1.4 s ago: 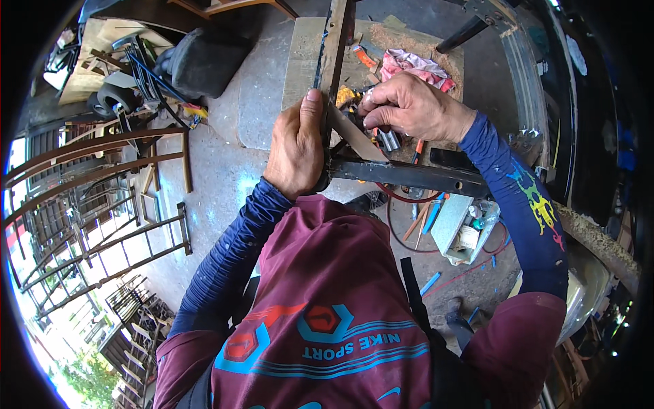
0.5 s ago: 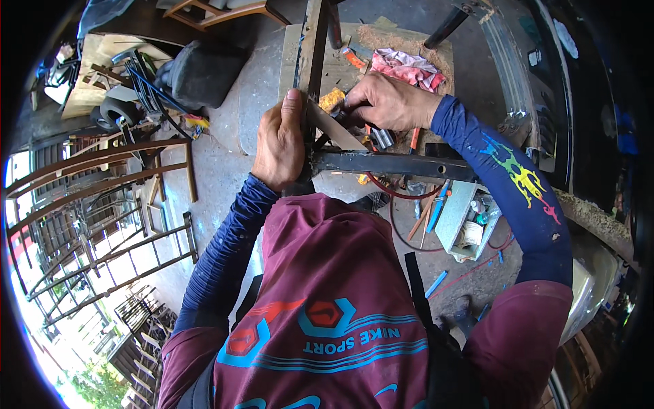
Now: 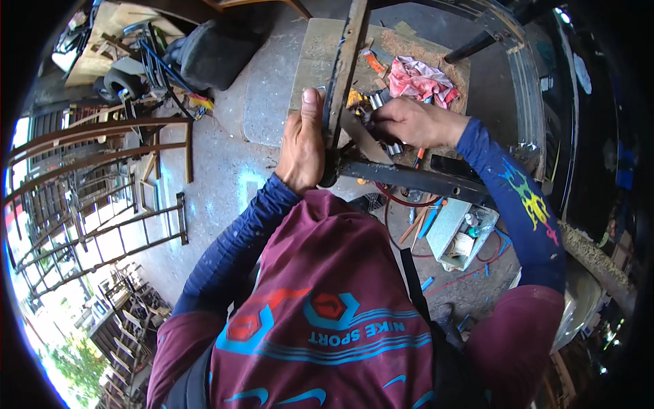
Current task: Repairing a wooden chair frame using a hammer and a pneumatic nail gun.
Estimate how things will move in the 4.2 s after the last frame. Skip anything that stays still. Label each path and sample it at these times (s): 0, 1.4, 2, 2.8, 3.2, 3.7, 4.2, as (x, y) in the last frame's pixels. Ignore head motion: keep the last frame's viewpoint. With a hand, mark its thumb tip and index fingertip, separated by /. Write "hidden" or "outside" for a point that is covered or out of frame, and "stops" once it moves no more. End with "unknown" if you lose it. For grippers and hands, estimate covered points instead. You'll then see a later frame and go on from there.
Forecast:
black wooden chair frame: (393, 175) (373, 160) (353, 112) (352, 119) (392, 146) (389, 156) (395, 187)
yellow pneumatic nail gun: (356, 99) (356, 99) (356, 99) (356, 99) (356, 99) (371, 108) (346, 104)
red air hose: (403, 201) (403, 201) (403, 201) (403, 201) (393, 197) (385, 186) (491, 245)
left hand: (306, 90)/(338, 112) (356, 169)/(332, 104) (366, 180)/(341, 110) (355, 161)/(346, 114) (355, 164)/(334, 104) (346, 161)/(347, 139) (348, 173)/(331, 121)
right hand: (382, 130)/(379, 132) (347, 181)/(377, 111) (337, 175)/(321, 132) (320, 185)/(321, 134) (397, 227)/(400, 223) (395, 147)/(403, 139) (356, 121)/(374, 103)

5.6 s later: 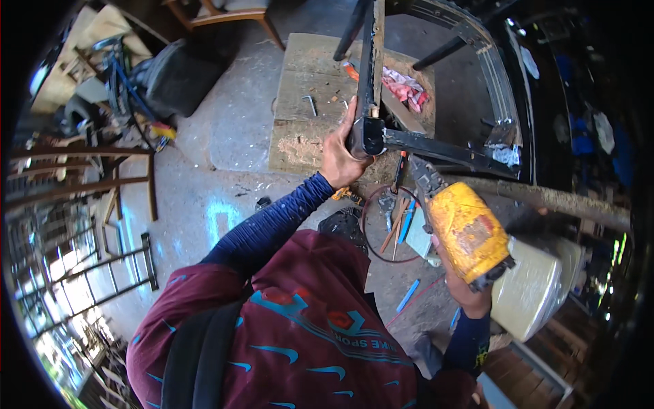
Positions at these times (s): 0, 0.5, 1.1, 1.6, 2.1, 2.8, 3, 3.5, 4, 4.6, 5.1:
black wooden chair frame: (409, 142) (387, 111) (392, 97) (392, 99) (396, 102) (390, 101) (386, 95) (404, 113) (406, 121) (409, 115) (412, 113)
yellow pneumatic nail gun: (465, 230) (163, 112) (121, 167) (237, 87) (255, 70) (229, 284) (297, 271) (270, 232) (236, 166) (261, 144) (264, 156)
red air hose: (366, 233) (386, 218) (388, 248) (412, 236) (420, 236) (347, 241) (303, 229) (303, 199) (289, 174) (344, 269) (344, 238)
left hand: (370, 154)/(353, 95) (383, 152)/(364, 100) (389, 150)/(370, 99) (389, 150)/(370, 98) (392, 153)/(375, 99) (383, 158)/(366, 97) (376, 157)/(376, 127) (377, 125)/(389, 144) (371, 138)/(366, 155) (373, 129)/(368, 151) (373, 134)/(368, 149)
right hand: (443, 252)/(444, 233) (414, 212)/(433, 185) (414, 192)/(444, 161) (418, 140)/(437, 106) (412, 120)/(434, 94) (363, 257)/(387, 242) (337, 246)/(360, 234) (288, 238)/(309, 242) (281, 196)/(298, 202) (293, 168)/(322, 192) (298, 164)/(334, 186)

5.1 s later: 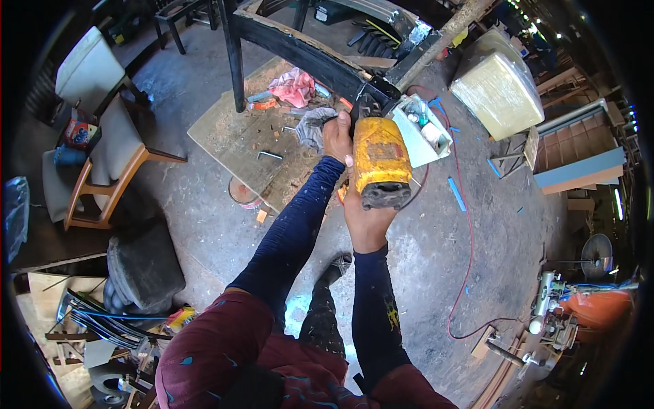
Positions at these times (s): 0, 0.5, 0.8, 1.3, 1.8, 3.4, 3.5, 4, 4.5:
yellow pneumatic nail gun: (380, 155) (380, 153) (377, 149) (370, 151) (365, 150) (364, 157) (370, 163) (463, 137) (448, 93)
red air hose: (419, 186) (420, 191) (417, 195) (417, 195) (412, 193) (410, 191) (415, 196) (386, 209) (406, 199)
left hand: (341, 113)/(344, 130) (341, 113)/(342, 131) (340, 113)/(343, 131) (341, 114)/(347, 131) (339, 113)/(343, 129) (327, 111)/(338, 129) (343, 116)/(346, 134) stops
right hand: (333, 186)/(377, 164) (332, 185)/(379, 164) (327, 181)/(376, 163) (335, 175)/(375, 166) (331, 177)/(372, 172) (326, 186)/(367, 166) (331, 192)/(372, 172) (422, 153)/(444, 133) (422, 120)/(432, 100)

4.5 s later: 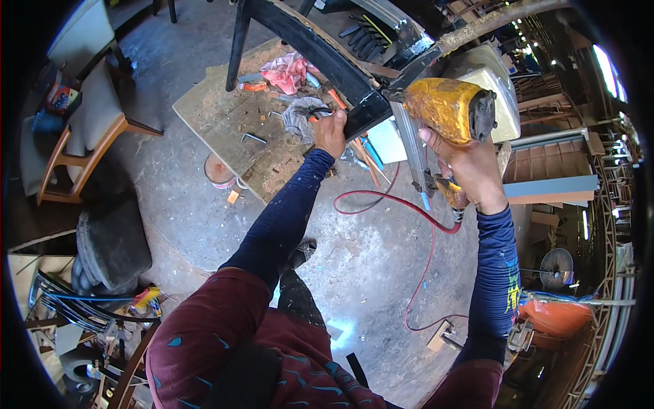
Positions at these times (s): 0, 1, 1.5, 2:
yellow pneumatic nail gun: (446, 115) (447, 122) (442, 47) (396, 24)
red air hose: (393, 198) (381, 232) (464, 164) (441, 83)
left hand: (340, 112)/(339, 127) (338, 112)/(338, 128) (329, 118)/(332, 123) (352, 121)/(350, 131)
right hand: (420, 134)/(429, 116) (419, 137)/(422, 132) (436, 81)/(430, 74) (409, 56)/(413, 53)

